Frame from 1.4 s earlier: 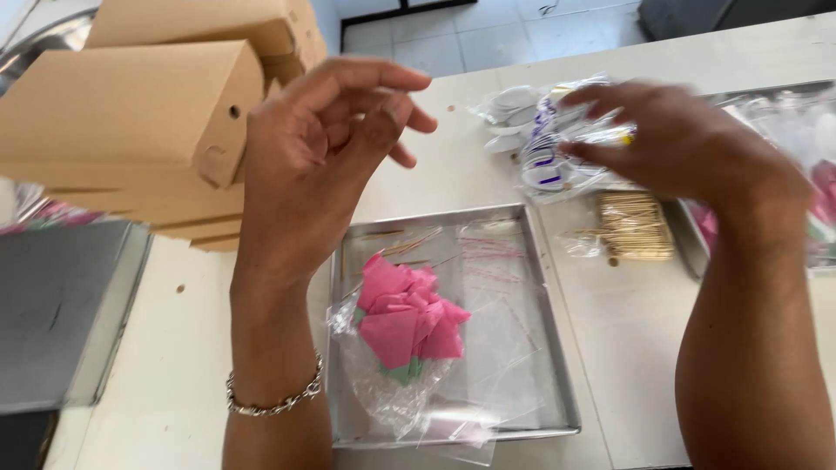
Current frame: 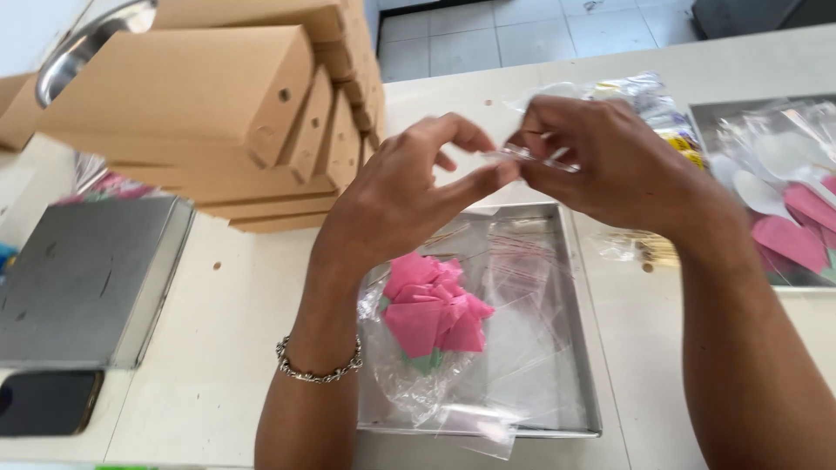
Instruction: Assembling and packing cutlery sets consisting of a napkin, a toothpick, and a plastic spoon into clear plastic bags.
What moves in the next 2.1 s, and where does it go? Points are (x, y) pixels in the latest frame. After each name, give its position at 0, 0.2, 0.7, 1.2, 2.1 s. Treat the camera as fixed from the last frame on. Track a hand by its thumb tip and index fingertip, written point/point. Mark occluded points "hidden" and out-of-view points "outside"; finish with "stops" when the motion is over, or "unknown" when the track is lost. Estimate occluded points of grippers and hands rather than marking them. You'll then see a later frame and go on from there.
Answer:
small clear plastic bag: (525, 158) (522, 137) (470, 153) (447, 292) outside
left hand: (518, 170)/(489, 155) (526, 148)/(497, 164) (462, 163)/(451, 138) (438, 286)/(431, 261) outside/(454, 455)
right hand: (527, 161)/(546, 168) (518, 148)/(534, 119) (493, 169)/(487, 127) (508, 253)/(493, 220) (508, 260)/(494, 260)

